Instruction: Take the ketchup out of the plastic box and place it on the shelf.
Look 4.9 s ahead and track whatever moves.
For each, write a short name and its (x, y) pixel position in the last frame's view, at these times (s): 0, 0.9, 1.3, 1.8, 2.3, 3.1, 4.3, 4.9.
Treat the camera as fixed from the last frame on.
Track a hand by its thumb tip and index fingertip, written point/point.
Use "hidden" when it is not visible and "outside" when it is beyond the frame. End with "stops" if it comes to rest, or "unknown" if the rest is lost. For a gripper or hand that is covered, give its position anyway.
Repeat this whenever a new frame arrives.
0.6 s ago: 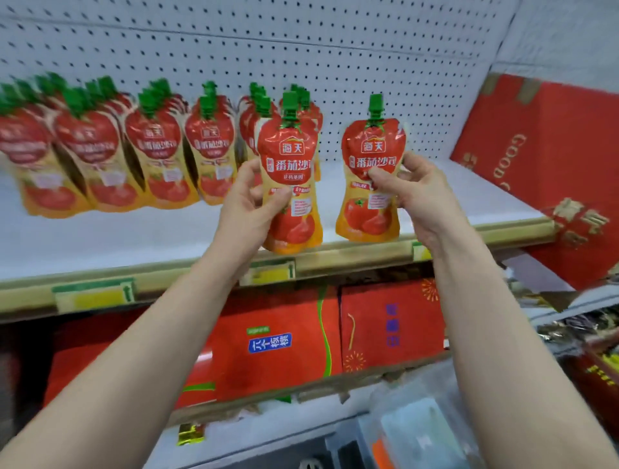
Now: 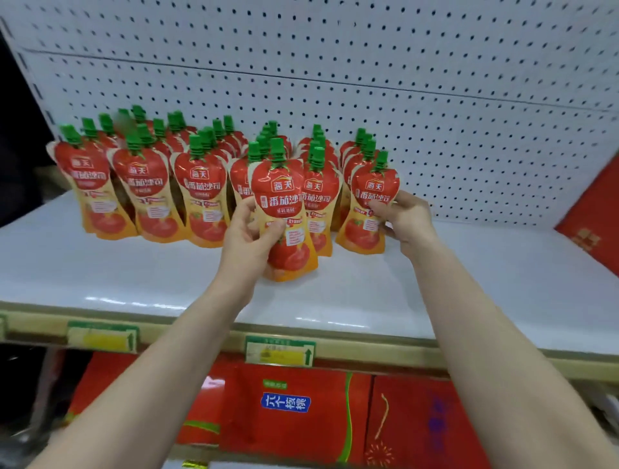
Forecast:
red ketchup pouch with green cap: (283, 217) (360, 233) (363, 216) (361, 211) (358, 208) stops
left hand: (284, 219)/(275, 201) (350, 234)/(350, 206) (316, 177)/(312, 133) (318, 190)/(319, 137) (316, 190)/(318, 138) (303, 188)/(294, 130) (199, 174)/(183, 132) (201, 176)/(192, 142)
right hand: (371, 204)/(375, 195) (370, 206)/(375, 192) (373, 196)/(377, 187) (361, 227)/(372, 209) (360, 217)/(377, 199) (365, 157)/(382, 140) (246, 185)/(263, 147) (244, 181)/(265, 153)

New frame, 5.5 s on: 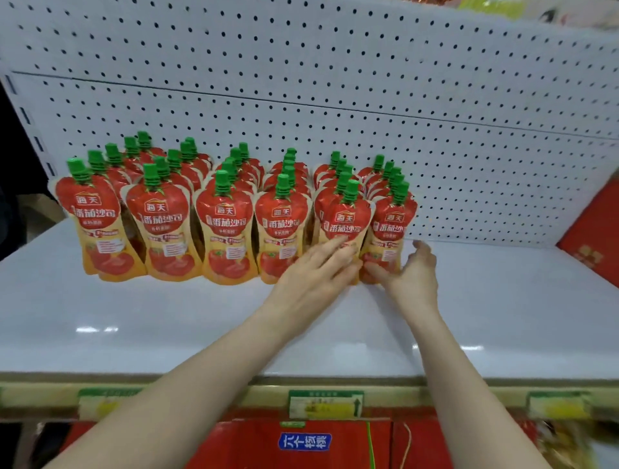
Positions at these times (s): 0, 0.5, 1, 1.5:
left hand: (337, 273)/(353, 257) (335, 281)/(349, 260) (260, 230)/(269, 175) (270, 238)/(283, 185)
right hand: (366, 265)/(411, 244) (363, 261)/(389, 252) (333, 245)/(363, 218) (325, 244)/(356, 224)

